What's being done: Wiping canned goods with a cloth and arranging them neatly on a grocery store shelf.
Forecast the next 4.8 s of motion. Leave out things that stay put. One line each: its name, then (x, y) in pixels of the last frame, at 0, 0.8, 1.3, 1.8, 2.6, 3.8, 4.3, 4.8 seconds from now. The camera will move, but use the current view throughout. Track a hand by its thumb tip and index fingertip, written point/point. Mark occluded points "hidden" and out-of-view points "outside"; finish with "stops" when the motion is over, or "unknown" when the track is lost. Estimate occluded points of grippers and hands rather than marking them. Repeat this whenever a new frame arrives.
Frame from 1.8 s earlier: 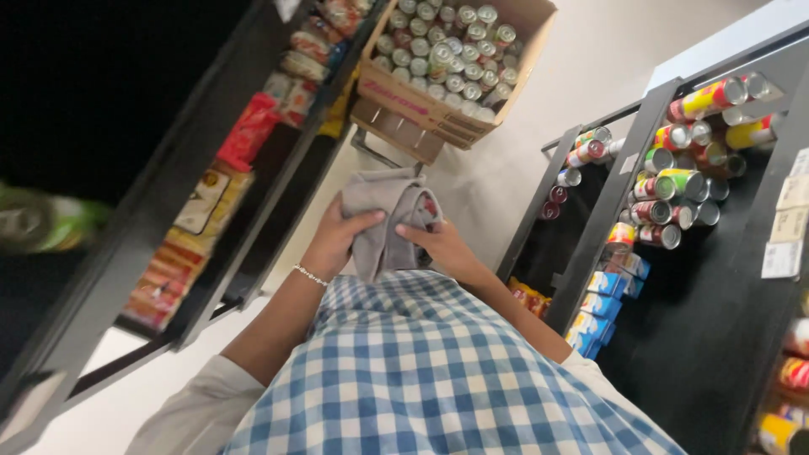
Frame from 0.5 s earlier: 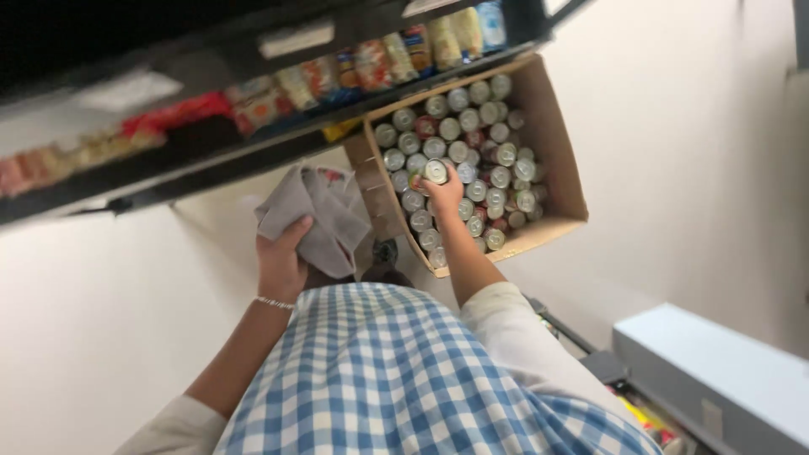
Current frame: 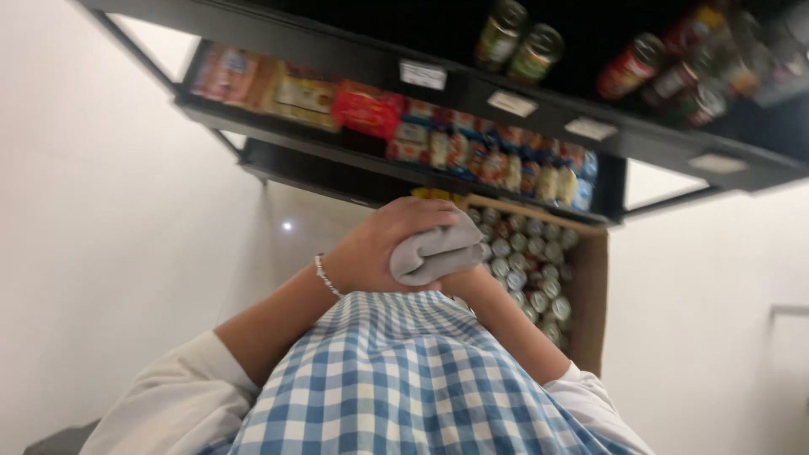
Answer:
gray cloth: (437, 250) (214, 140) outside outside outside outside outside (96, 8)
green-label can: (454, 213) (251, 77) (249, 14) outside outside outside outside outside
green-label can: hidden (240, 30) (240, 30) (240, 30) (240, 30) outside outside outside
left hand: (438, 295)/(452, 223) (207, 118)/(235, 104) (125, 26)/outside (118, 14)/outside (110, 10)/outside (76, 4)/outside (86, 22)/outside (103, 40)/outside
right hand: (400, 266)/(399, 238) (274, 104)/(294, 68) (280, 50)/(299, 18) outside outside (184, 19)/outside outside (265, 29)/outside

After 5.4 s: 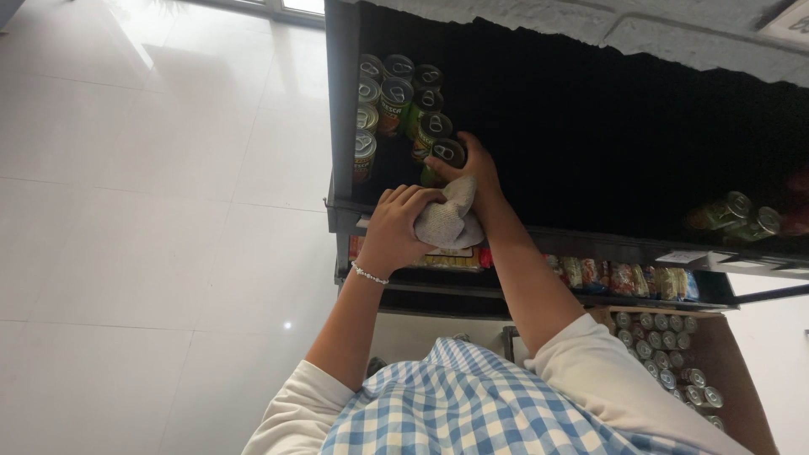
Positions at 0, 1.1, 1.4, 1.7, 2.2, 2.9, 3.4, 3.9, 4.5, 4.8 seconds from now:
gray cloth: (449, 217) (476, 226) (601, 306) (696, 353) (672, 344) (773, 400) (553, 373) (375, 335) (338, 241) (333, 248)
green-label can: (444, 161) (352, 203) stops
red Fresca can: hidden outside outside outside outside (728, 360) (587, 431) (425, 319) (397, 228) (398, 216)
left hand: (445, 242)/(442, 200) (473, 231)/(464, 201) (592, 304)/(592, 276) (689, 368)/(687, 325) (659, 369)/(653, 331) (803, 432)/(787, 371) (571, 368)/(545, 339) (391, 331)/(385, 289) (350, 257)/(315, 223) (344, 254)/(308, 224)
right hand: (428, 166)/(464, 135) (605, 262)/(611, 240) (712, 351)/(712, 340) outside outside (695, 418)/(711, 385) (563, 453)/(551, 405) (407, 357)/(407, 309) (424, 223)/(404, 205) (404, 205)/(395, 196)

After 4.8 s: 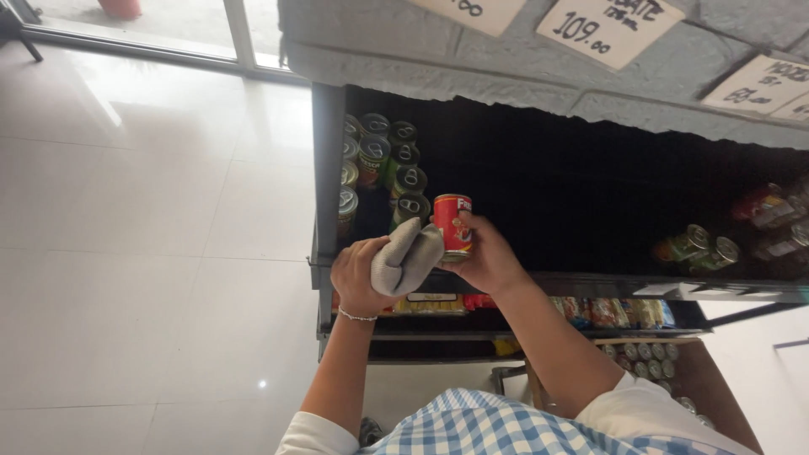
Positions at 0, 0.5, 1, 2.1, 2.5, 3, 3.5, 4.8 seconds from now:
gray cloth: (407, 258) (406, 260) (401, 263) (581, 393) (609, 414) (589, 397) (580, 384) (583, 389)
red Fresca can: (453, 227) (409, 120) (405, 133) hidden hidden hidden hidden hidden
left hand: (416, 262)/(384, 237) (416, 267)/(383, 238) (409, 277)/(377, 243) (572, 378)/(574, 356) (600, 403)/(597, 386) (579, 389)/(573, 367) (573, 391)/(579, 368) (582, 408)/(587, 367)
right hand: (459, 217)/(444, 211) (404, 128)/(414, 109) (413, 153)/(425, 131) (625, 454)/(620, 447) (665, 439)/(672, 431) (615, 377)/(629, 367) (598, 368)/(611, 367) (682, 440)/(700, 434)

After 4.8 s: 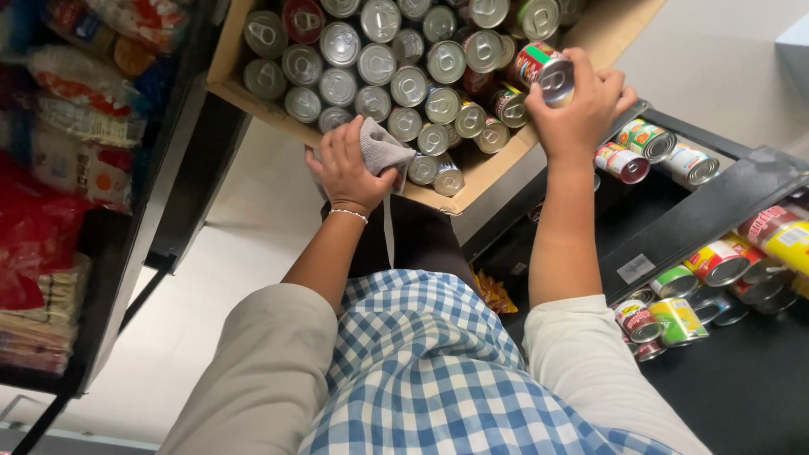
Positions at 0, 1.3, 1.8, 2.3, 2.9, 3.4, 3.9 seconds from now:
red and green can: (545, 71) hidden (512, 113) stops
dark red-label can: hidden (470, 118) (463, 109) (455, 99) stops
blue-label can: hidden hidden hidden (432, 120) (427, 72) (405, 76) hidden
right hand: (533, 95)/(559, 60) (473, 131)/(490, 95) (433, 153)/(429, 108) (427, 122)/(445, 89) (390, 127)/(393, 79) (404, 93)/(414, 47) (374, 66)/(394, 39)

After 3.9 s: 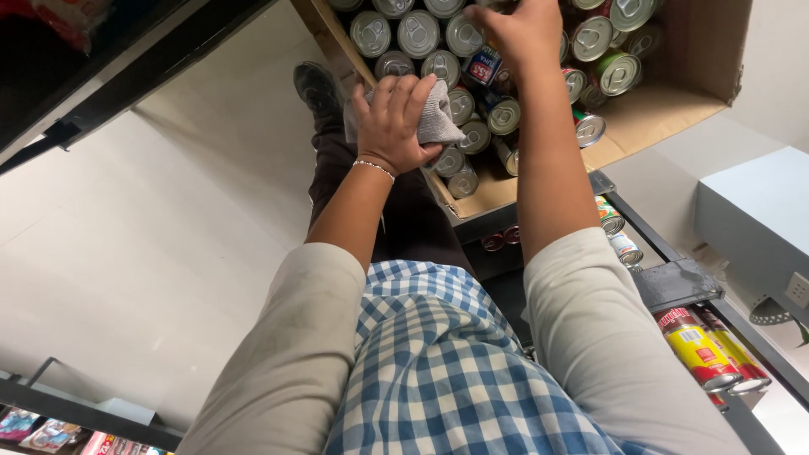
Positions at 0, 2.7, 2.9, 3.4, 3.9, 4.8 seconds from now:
gray cloth: (430, 116) (435, 123) (437, 123) (438, 127) (434, 129) (421, 131)
left hand: (442, 145)/(430, 77) (448, 153)/(438, 86) (448, 155)/(439, 87) (448, 156)/(437, 91) (447, 157)/(437, 93) (431, 153)/(423, 98)

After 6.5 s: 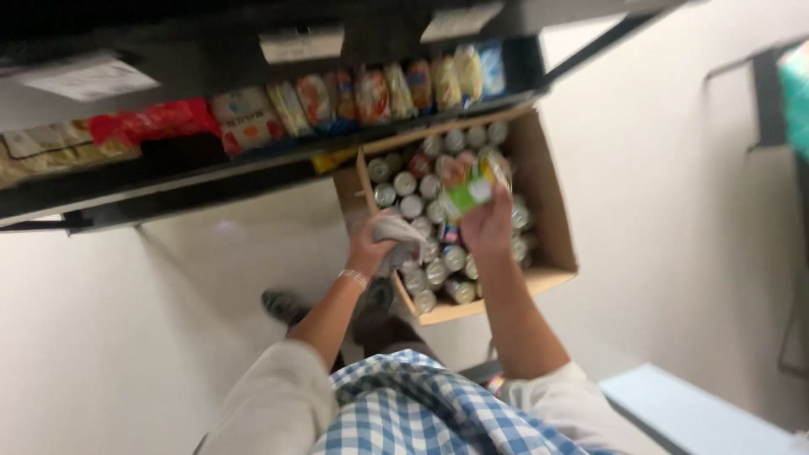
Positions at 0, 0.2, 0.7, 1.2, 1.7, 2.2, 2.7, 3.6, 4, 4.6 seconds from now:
gray cloth: (398, 240) (370, 254) (159, 306) outside outside outside outside outside (168, 324) (437, 381)
green Fresca can with yellow band: (473, 187) (432, 226) (120, 268) outside outside outside outside outside outside hidden
left hand: (398, 241)/(388, 213) (349, 234)/(339, 227) (73, 292)/(133, 250) outside outside outside outside outside (175, 323)/(208, 281) (431, 399)/(447, 353)
right hand: (498, 185)/(480, 163) (486, 200)/(439, 188) (129, 258)/(141, 212) (20, 369)/(23, 303) (36, 362)/(9, 307) outside outside outside (221, 361)/(253, 314) (403, 401)/(480, 376)

